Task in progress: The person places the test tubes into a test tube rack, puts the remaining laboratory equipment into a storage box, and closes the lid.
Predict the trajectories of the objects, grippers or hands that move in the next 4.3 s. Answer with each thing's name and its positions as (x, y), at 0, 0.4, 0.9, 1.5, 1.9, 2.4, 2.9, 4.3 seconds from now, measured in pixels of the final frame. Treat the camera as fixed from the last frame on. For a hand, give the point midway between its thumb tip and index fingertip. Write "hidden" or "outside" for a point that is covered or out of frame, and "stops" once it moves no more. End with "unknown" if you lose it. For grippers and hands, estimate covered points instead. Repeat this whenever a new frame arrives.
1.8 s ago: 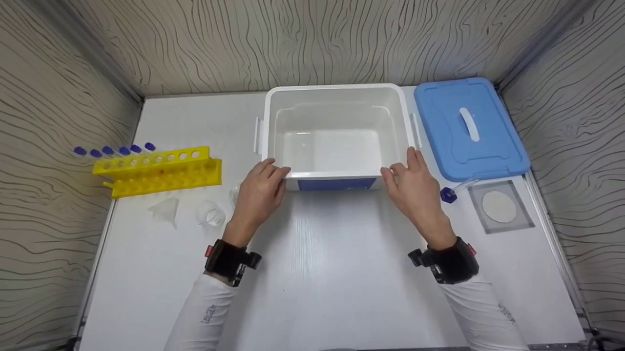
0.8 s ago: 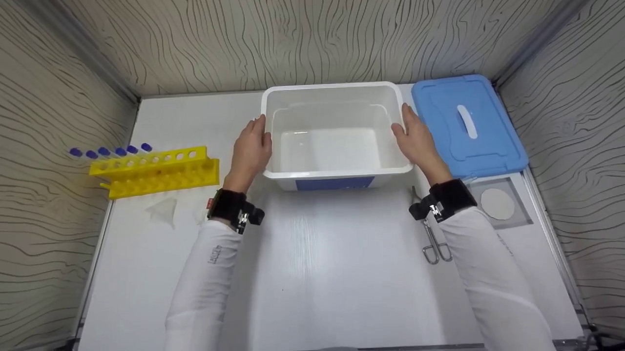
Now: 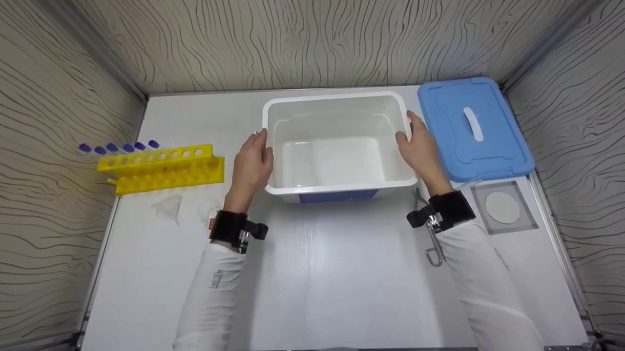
white plastic storage box: (337, 147) (335, 153) (335, 160) stops
glass flask with white stopper: hidden hidden hidden hidden (244, 194) (244, 194) (244, 192) (222, 157)
left hand: (276, 146) (274, 152) (273, 156) (273, 158) (248, 164) (250, 182) (256, 196) (228, 161)
right hand: (413, 130) (413, 136) (415, 146) stops

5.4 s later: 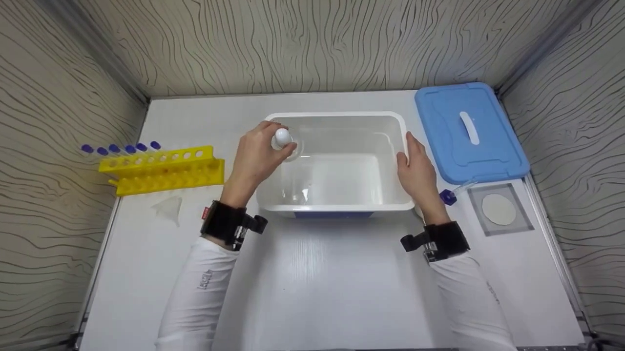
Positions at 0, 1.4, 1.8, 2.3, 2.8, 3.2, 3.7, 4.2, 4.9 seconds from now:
glass flask with white stopper: (287, 145) (297, 189) stops
left hand: (297, 148) (296, 197) (299, 195) (307, 158) (253, 152) (246, 177) (239, 201) (231, 212) (225, 213)

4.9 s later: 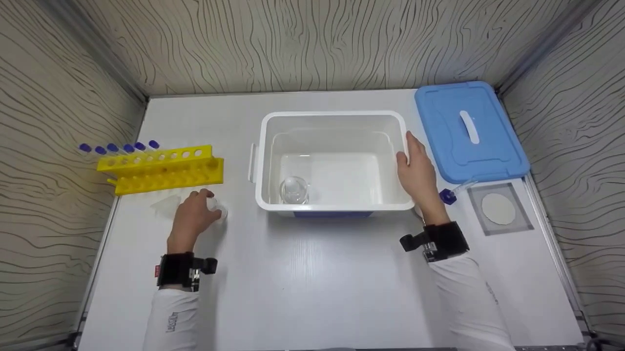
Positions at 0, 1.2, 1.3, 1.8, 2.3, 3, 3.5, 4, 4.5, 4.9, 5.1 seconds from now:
small glass beaker: (216, 209) (222, 163) (226, 159) (262, 146) (292, 152) (310, 171) (314, 180) (316, 192) (317, 196) (315, 197) (313, 198)
left hand: (224, 212) (235, 168) (240, 164) (276, 153) (304, 159) (325, 181) (327, 191) (328, 204) (326, 204) (325, 204) (328, 199)

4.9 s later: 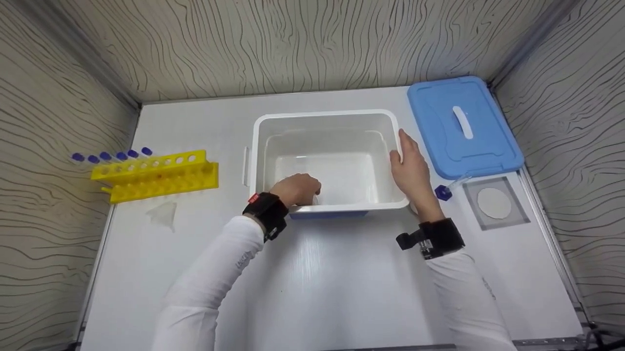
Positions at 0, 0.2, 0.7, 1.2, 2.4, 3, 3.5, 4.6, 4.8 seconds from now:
left hand: (321, 205) (323, 199) (315, 165) (282, 153) (203, 182) (180, 202) (178, 208) (179, 214) (180, 214)

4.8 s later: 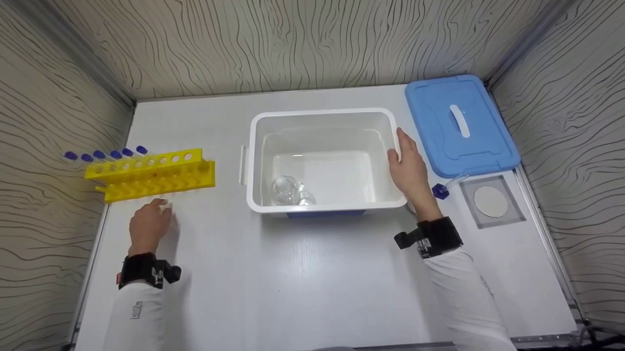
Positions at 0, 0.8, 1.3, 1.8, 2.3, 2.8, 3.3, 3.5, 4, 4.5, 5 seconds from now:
clear plastic funnel: (165, 208) (180, 190) (192, 176) (203, 157) (219, 143) (256, 136) (288, 143) (294, 149) (302, 160) (311, 172) (311, 182)
left hand: (176, 213) (195, 192) (208, 178) (219, 159) (238, 142) (274, 138) (303, 150) (308, 157) (313, 167) (320, 179) (319, 180)

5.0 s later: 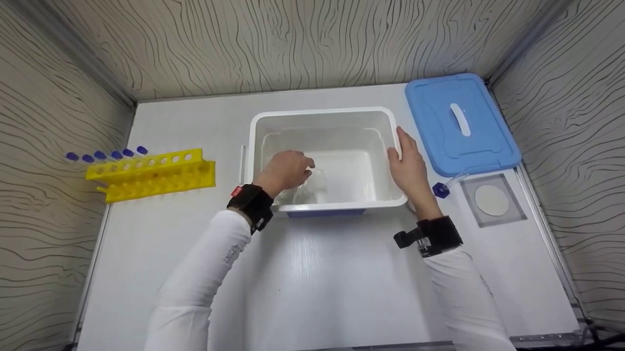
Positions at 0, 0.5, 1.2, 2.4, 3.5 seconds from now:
left hand: (319, 180) (308, 164) (274, 157) (261, 157) (262, 157)

